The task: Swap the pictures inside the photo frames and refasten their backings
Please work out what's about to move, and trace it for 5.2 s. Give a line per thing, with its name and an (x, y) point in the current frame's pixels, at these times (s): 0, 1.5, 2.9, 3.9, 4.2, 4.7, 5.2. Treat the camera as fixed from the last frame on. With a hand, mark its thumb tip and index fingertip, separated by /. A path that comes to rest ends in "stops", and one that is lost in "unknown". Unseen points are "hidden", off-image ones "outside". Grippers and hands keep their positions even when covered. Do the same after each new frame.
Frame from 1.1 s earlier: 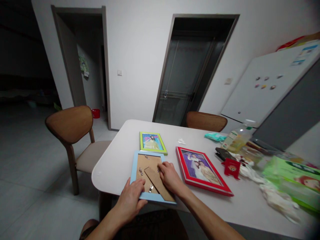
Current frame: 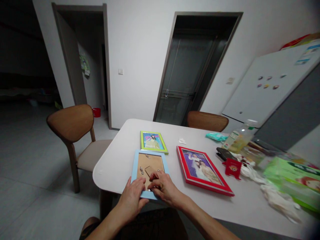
light blue photo frame: (151, 174) (149, 175) (163, 161) (202, 163) stops
lime green photo frame: (153, 142) (153, 142) (153, 142) (153, 142) (153, 142) (152, 154) (149, 175)
left hand: (144, 201)/(148, 187) (145, 202)/(149, 186) (164, 179)/(160, 179) (187, 174)/(184, 167) (162, 159)/(158, 149) (147, 171)/(149, 167) (153, 203)/(159, 193)
right hand: (152, 188)/(148, 189) (145, 161)/(143, 162) (157, 168)/(149, 168) (218, 163)/(216, 159) (175, 159)/(171, 152) (169, 164)/(168, 156) (167, 171)/(165, 163)

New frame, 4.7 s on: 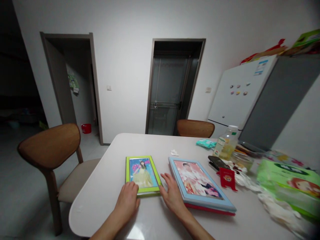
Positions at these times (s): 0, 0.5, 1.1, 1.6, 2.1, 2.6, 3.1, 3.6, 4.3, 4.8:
lime green photo frame: (142, 175) (140, 204) (126, 188) (134, 194) (138, 198) stops
left hand: (136, 199)/(139, 192) outside/(151, 229) (120, 203)/(117, 192) (117, 223)/(115, 206) (124, 231)/(124, 213) (122, 217)/(122, 221) (118, 214)/(124, 209) (116, 216)/(124, 211) (116, 217)/(124, 214) (116, 216)/(123, 214)
right hand: (161, 186)/(160, 175) (158, 196)/(156, 185) (138, 195)/(136, 182) (141, 211)/(134, 202) (142, 208)/(138, 202) (135, 180)/(135, 178) (127, 191)/(128, 184) (132, 189)/(131, 187) unknown

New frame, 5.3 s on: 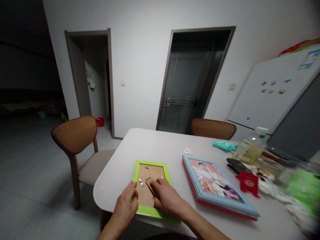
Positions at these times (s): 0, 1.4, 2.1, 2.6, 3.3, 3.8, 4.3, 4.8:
lime green photo frame: (153, 187) (154, 190) (156, 191) (155, 191) (156, 192) (154, 192) (154, 194) (153, 189)
left hand: (133, 199)/(139, 199) (132, 200)/(139, 199) (145, 219)/(143, 209) (144, 225)/(142, 212) (142, 226)/(143, 213) (137, 225)/(137, 211) (159, 222)/(157, 206) (151, 209)/(152, 210)
right hand: (158, 200)/(151, 188) (155, 192)/(151, 184) (160, 198)/(154, 190) (160, 213)/(156, 199) (148, 200)/(146, 192) (161, 213)/(156, 191) (160, 201)/(155, 184) (161, 204)/(157, 192)

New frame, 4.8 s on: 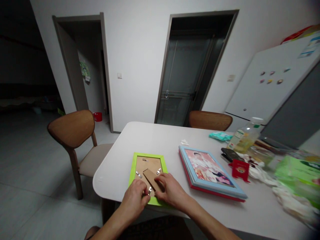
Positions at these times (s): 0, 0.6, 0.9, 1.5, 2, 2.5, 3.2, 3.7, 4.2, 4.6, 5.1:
left hand: (147, 195)/(149, 196) (145, 206)/(144, 191) (144, 207)/(142, 197) stops
right hand: (157, 190)/(153, 181) (151, 193)/(145, 194) (148, 192)/(146, 192) (148, 197)/(148, 202) (159, 173)/(157, 175) (159, 174)/(160, 179) (145, 172)/(145, 176) (144, 175)/(144, 178) (144, 177)/(141, 178) (147, 178)/(143, 180) (148, 180)/(143, 176)

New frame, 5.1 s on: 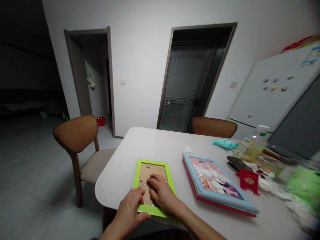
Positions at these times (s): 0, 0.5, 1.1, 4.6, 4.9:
light blue photo frame: (214, 179) (214, 179) (214, 179) (161, 163) (158, 152)
lime green photo frame: (154, 187) (154, 187) (154, 186) (160, 148) (159, 149)
red photo frame: (223, 208) (223, 208) (223, 208) (162, 168) (161, 169)
left hand: (146, 217)/(145, 205) (147, 218)/(144, 206) (148, 218)/(145, 206) (148, 152)/(145, 150) (155, 143)/(149, 136)
right hand: (152, 188)/(146, 184) (151, 189)/(147, 184) (159, 199)/(155, 187) (173, 150)/(170, 147) (169, 143)/(170, 132)

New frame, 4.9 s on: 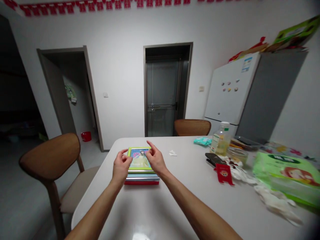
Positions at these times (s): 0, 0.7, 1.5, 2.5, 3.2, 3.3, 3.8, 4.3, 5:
lime green photo frame: (140, 160) (140, 160) (142, 165) (166, 201) (145, 217) (145, 211) (144, 193) stops
left hand: (132, 156)/(127, 149) (127, 152)/(134, 165) (136, 175)/(139, 182) (152, 233)/(161, 216) outside outside (159, 225)/(157, 196) (134, 207)/(132, 195) (132, 211)/(132, 200)
right hand: (147, 154)/(148, 142) (143, 152)/(140, 164) (142, 182)/(141, 178) (187, 185)/(178, 178) (161, 203)/(158, 191) (161, 200)/(159, 188) (157, 186)/(154, 180) (150, 194)/(145, 191) (142, 211)/(139, 210)

